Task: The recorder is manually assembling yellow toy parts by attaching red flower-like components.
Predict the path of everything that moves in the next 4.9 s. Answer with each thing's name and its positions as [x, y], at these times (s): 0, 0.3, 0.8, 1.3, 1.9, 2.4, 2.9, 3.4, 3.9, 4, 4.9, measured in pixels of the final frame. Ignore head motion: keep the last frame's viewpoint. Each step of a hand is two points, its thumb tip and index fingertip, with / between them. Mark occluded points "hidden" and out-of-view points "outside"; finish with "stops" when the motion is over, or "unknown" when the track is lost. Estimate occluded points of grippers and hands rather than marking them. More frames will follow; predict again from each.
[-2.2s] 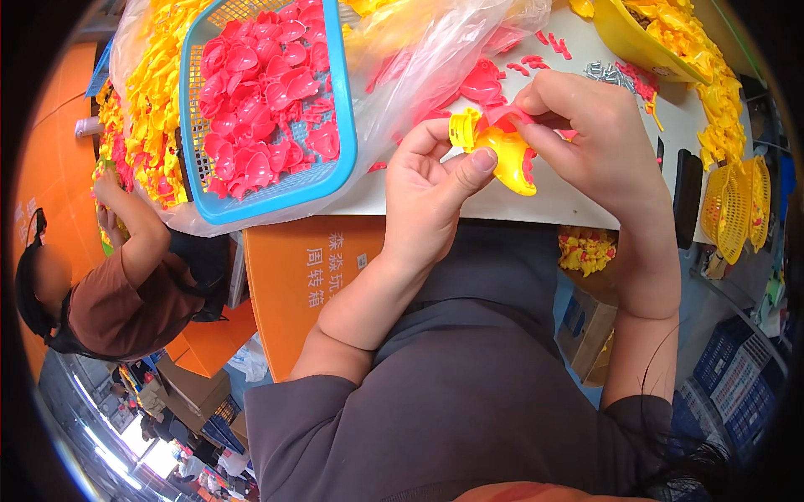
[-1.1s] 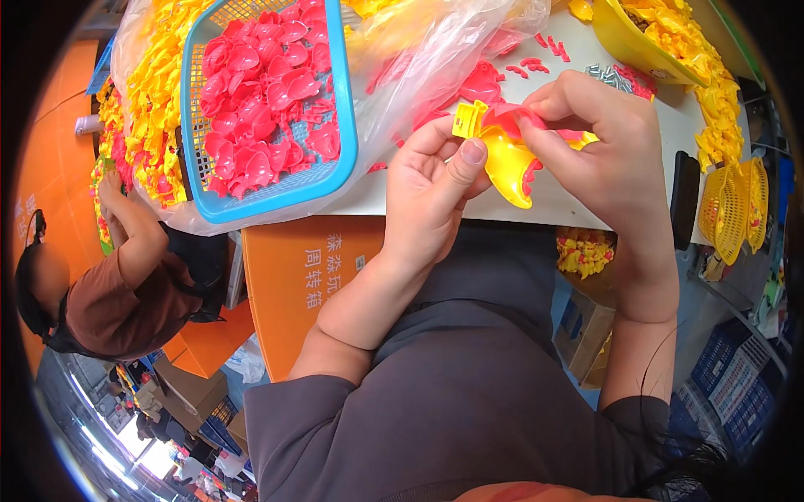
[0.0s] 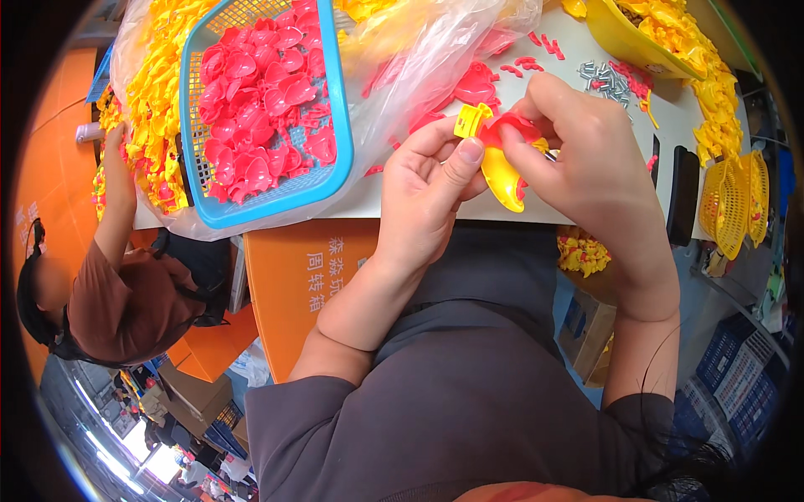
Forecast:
yellow toy body half with metal pin and red ridge: [498, 163] [502, 164] [505, 169] [501, 163] [491, 163] [510, 163] [508, 162] [513, 200] [484, 180] [481, 177] [501, 187]
red cup-shaped toy piece: [507, 128] [515, 128] [521, 134] [514, 131] [499, 129] [511, 135] [510, 130] [517, 176] [461, 170] [457, 171] [478, 185]
left hand: [471, 135]/[484, 116] [478, 139]/[486, 121] [476, 143]/[486, 119] [478, 146]/[480, 122] [483, 129]/[474, 111] [493, 134]/[487, 119] [488, 130]/[480, 113] [486, 154]/[503, 134] [480, 182]/[489, 164] [471, 179]/[480, 160] [495, 189]/[498, 171]
right hand: [517, 130]/[537, 119] [520, 136]/[530, 117] [527, 133]/[541, 121] [518, 133]/[532, 121] [501, 134]/[503, 121] [542, 153]/[518, 126] [541, 142]/[518, 116] [544, 172]/[534, 151] [621, 80]/[627, 76] [660, 94]/[673, 97] [685, 103]/[703, 93]

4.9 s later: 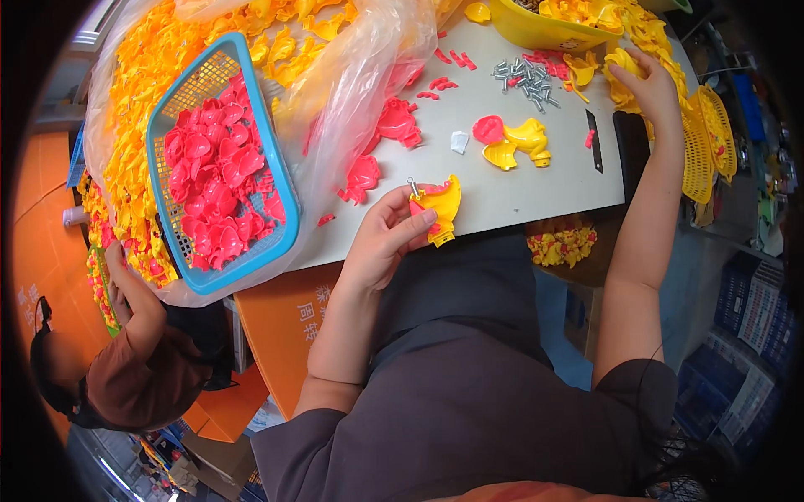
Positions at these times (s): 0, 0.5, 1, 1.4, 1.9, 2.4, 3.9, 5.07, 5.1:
yellow toy body half with metal pin and red ridge: [440, 207] [389, 197] [368, 208] [362, 209] [403, 200] [418, 197] [426, 235] [430, 204] [431, 206]
red cup-shaped toy piece: [418, 211] [371, 212] [354, 228] [350, 231] [408, 226] [432, 225] hidden [460, 202] [459, 203]
plain yellow toy body half: [623, 75] [443, 183] [421, 183] [433, 183] [431, 190] [437, 186] [429, 213] [434, 187] [434, 188]
left hand: [432, 211]/[437, 193] [386, 211]/[381, 185] [373, 226]/[356, 200] [366, 226]/[347, 201] [419, 230]/[387, 187] [431, 229]/[410, 192] [403, 219]/[398, 192] [431, 213]/[408, 167] [437, 218]/[409, 166]
right hand: [613, 68]/[630, 51] [462, 201]/[456, 159] [409, 203]/[450, 176] [424, 200]/[445, 166] [425, 225]/[425, 161] [440, 225]/[434, 155] [451, 227]/[441, 178] [443, 228]/[449, 157] [443, 228]/[446, 159]

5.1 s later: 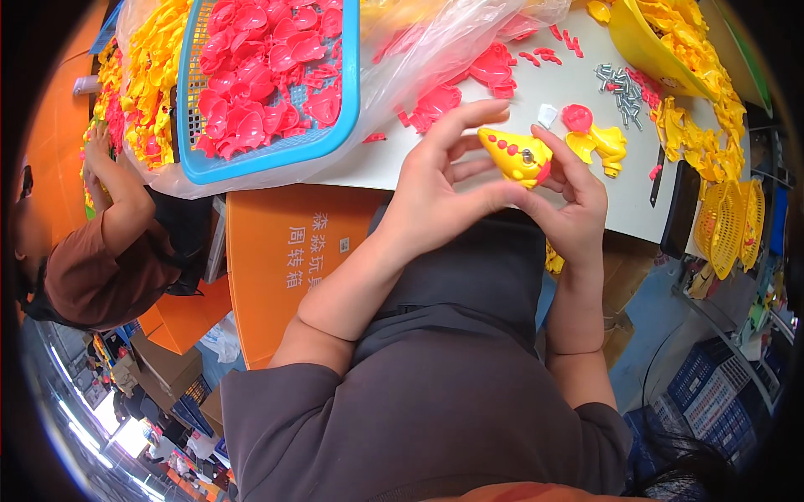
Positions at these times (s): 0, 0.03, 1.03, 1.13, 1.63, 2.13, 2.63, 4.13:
yellow toy body half with metal pin and red ridge: [510, 162] [510, 165] [518, 134] [529, 136] [725, 227] hidden hidden hidden
red cup-shaped toy piece: [543, 173] [541, 175] [520, 154] [529, 155] [728, 226] hidden hidden hidden
plain yellow toy body half: [521, 147] [521, 148] [533, 172] [542, 175] [727, 238] hidden hidden hidden
left hand: [516, 172]/[504, 114] [520, 179]/[506, 114] [491, 147]/[495, 117] [505, 151]/[505, 114] [434, 175]/[443, 97] [299, 6]/outside outside [521, 119]/[527, 108]
right hand: [511, 193]/[541, 124] [511, 193]/[537, 125] [522, 186]/[544, 138] [536, 187]/[560, 141] [724, 236]/[737, 245] [709, 193]/[712, 184] [659, 164]/[660, 150] [619, 145]/[623, 128]

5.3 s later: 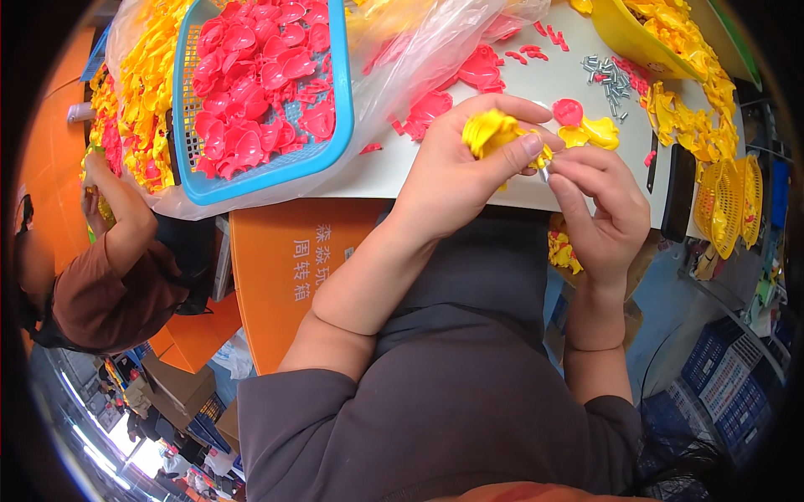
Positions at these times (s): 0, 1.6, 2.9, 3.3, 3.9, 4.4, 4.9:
yellow toy body half: [505, 141] [534, 167] [492, 148] [491, 141] [503, 141] [515, 143] [523, 132]
small metal pin: [545, 172] [560, 147] [518, 127] [497, 110] [509, 104] [523, 109] [543, 109]
small red ridged strip: hidden hidden [555, 37] [579, 49] [521, 130] [531, 132] [546, 130]
left hand: [550, 146]/[544, 119] [546, 155]/[548, 132] [488, 149]/[491, 122] [489, 142]/[483, 115] [502, 133]/[494, 116] [507, 136]/[507, 121] [519, 137]/[514, 117]
right hand: [558, 176]/[561, 168] [567, 150]/[559, 138] [554, 43]/[560, 34] [572, 54]/[572, 41] [525, 141]/[533, 134] [540, 147]/[540, 135] [548, 144]/[544, 130]

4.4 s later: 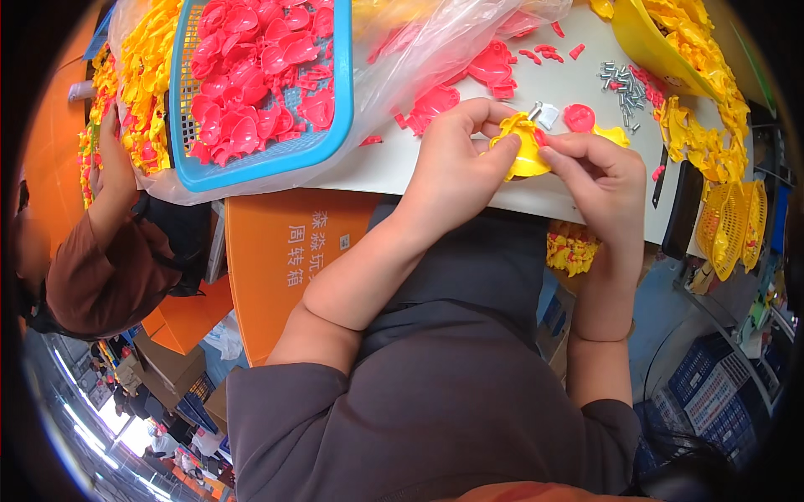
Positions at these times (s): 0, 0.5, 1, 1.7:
yellow toy body half: [523, 147] [531, 136] [460, 136] [455, 131]
small metal pin: [534, 112] [555, 114] [498, 132] [483, 168]
small red ridged strip: [540, 137] [555, 136] [480, 152] [453, 168]
left hand: [515, 138]/[516, 123] [527, 141]/[524, 119] [457, 123]/[453, 106] [454, 129]/[456, 112]
right hand: [548, 153]/[549, 141] [556, 150]/[553, 135] [537, 86]/[537, 80] [587, 21]/[586, 13]

